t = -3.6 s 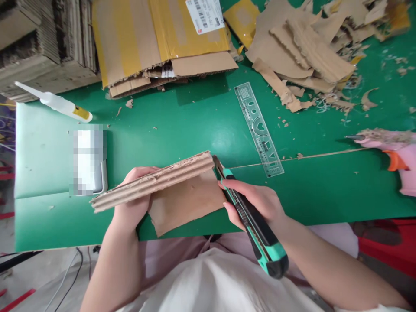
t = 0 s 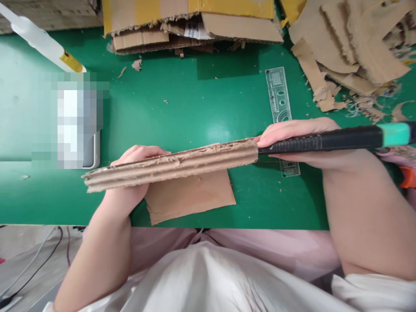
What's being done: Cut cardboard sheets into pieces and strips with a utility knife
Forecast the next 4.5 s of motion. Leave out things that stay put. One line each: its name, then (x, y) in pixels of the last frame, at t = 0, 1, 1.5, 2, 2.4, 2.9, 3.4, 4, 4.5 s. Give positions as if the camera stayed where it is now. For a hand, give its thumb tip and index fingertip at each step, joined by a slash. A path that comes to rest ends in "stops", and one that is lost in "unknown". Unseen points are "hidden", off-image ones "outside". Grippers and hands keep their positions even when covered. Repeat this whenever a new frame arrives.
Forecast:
black and green utility knife: (337, 140) (334, 139) (338, 142) (316, 140) (305, 140) (306, 174) (306, 178) (353, 186) (288, 161)
cardboard tray with two raised edges: (172, 166) (172, 165) (171, 163) (169, 130) (167, 105) stops
flat rectangular cardboard sheet: (190, 196) (190, 196) (190, 196) (190, 196) (190, 196) (179, 201) (179, 200) (180, 200) (202, 203)
right hand: (271, 157)/(259, 147) (270, 156)/(262, 146) (268, 157)/(257, 150) (265, 162)/(246, 148) (255, 169)/(237, 152) (262, 188)/(247, 165) (265, 190)/(250, 166) (299, 186)/(286, 158) (288, 159)/(289, 148)

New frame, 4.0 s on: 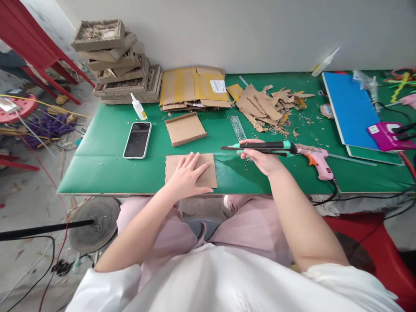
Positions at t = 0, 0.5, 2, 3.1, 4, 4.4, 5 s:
black and green utility knife: (261, 147) (248, 153) (256, 200) (272, 173) (272, 171) (276, 171) (304, 184)
flat rectangular cardboard sheet: (190, 172) (203, 172) (241, 168) (241, 167) (240, 168) (241, 169) (268, 154)
clear plastic stencil ruler: (241, 136) (241, 136) (223, 175) (223, 170) (223, 170) (223, 169) (198, 165)
left hand: (210, 190)/(208, 163) (211, 156)/(205, 153) (220, 166)/(217, 153) (230, 186)/(225, 154) (229, 185)/(223, 153) (228, 185)/(225, 154) (202, 167)/(208, 154)
right hand: (243, 150)/(239, 143) (247, 151)/(247, 147) (240, 194)/(239, 177) (255, 165)/(263, 155) (257, 162)/(266, 154) (264, 163)/(271, 154) (277, 172)/(280, 163)

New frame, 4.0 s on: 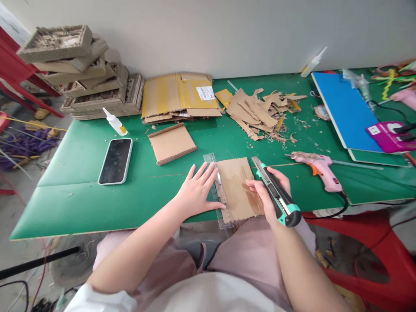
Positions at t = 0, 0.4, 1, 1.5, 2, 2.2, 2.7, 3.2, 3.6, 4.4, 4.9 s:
black and green utility knife: (276, 192) (280, 192) (321, 216) (206, 100) (197, 103) (197, 105) (204, 100) (236, 99) (208, 112) (177, 119) (177, 113)
cardboard tray with two raised edges: (172, 144) (172, 144) (172, 144) (171, 145) (173, 154) (173, 154) (172, 151) (161, 157) stops
flat rectangular cardboard sheet: (238, 189) (239, 189) (270, 175) (201, 126) (192, 131) (192, 131) (193, 125) (200, 127) (190, 138) (168, 141) (170, 139)
clear plastic stencil ruler: (218, 191) (218, 190) (190, 188) (191, 194) stops
left hand: (227, 210)/(217, 169) (226, 210)/(219, 170) (193, 190)/(199, 173) (167, 164)/(171, 163) (165, 172)/(169, 173) (165, 172)/(169, 172) (164, 169)/(167, 171) (148, 174)/(150, 175) (165, 175)/(164, 162) (170, 174)/(169, 169) (179, 173)/(178, 172)
right hand: (256, 182)/(266, 170) (265, 182)/(271, 170) (282, 196)/(285, 188) (209, 102)/(203, 93) (196, 104)/(194, 99) (198, 110)/(192, 101) (201, 110)/(195, 100) (211, 111)/(214, 99) (200, 123)/(196, 114) (168, 128)/(164, 118) (175, 125)/(168, 116)

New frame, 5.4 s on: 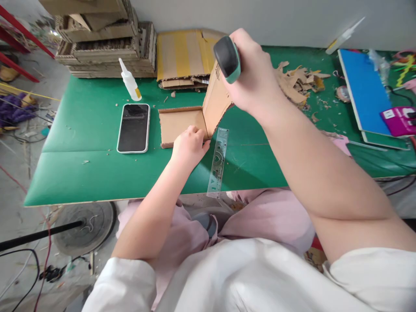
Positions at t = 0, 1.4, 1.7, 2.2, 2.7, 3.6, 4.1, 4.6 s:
black and green utility knife: (228, 59) (310, 75) (392, 115) (329, 136) (300, 195) (317, 185) (328, 179) (326, 149)
flat rectangular cardboard sheet: (217, 98) (245, 97) (276, 113) (269, 134) (262, 139) (261, 140) (264, 143) (270, 140)
left hand: (207, 141)/(202, 141) (209, 133)/(209, 124) (235, 149)/(221, 118) (240, 159)/(239, 124) (237, 163)/(240, 159) (236, 162)/(239, 159) (239, 164)/(241, 161) (238, 168)/(242, 161)
right hand: (226, 69)/(223, 64) (271, 84)/(278, 69) (317, 109)/(337, 99) (297, 131)/(301, 121) (279, 183)/(277, 170) unknown

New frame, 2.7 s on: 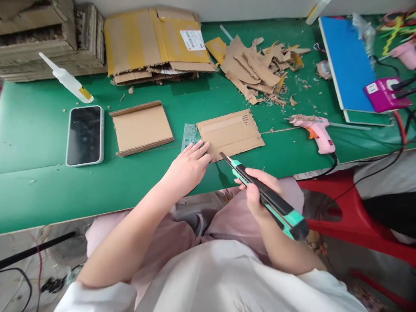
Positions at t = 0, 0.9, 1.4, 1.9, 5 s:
black and green utility knife: (266, 196) (284, 183) (294, 175) (296, 140) hidden
flat rectangular cardboard sheet: (230, 134) (230, 135) (232, 138) (239, 134) hidden
left hand: (206, 163)/(211, 158) (205, 163)/(211, 158) (209, 164)/(212, 160) (208, 169)/(214, 159) (189, 210)/(192, 174)

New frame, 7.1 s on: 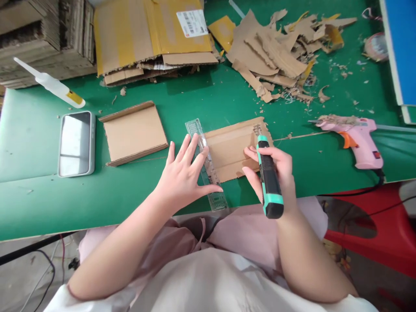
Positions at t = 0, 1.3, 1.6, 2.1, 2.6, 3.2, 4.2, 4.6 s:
black and green utility knife: (268, 173) hidden (364, 242) (310, 261) (274, 252) (367, 245) (277, 152) (259, 173)
left hand: (220, 190)/(207, 149) (220, 185)/(212, 147) (220, 184)/(213, 146) (221, 185)/(213, 148) (221, 185)/(213, 148) (221, 186)/(209, 148) (214, 177)/(209, 150) (217, 180)/(208, 152)

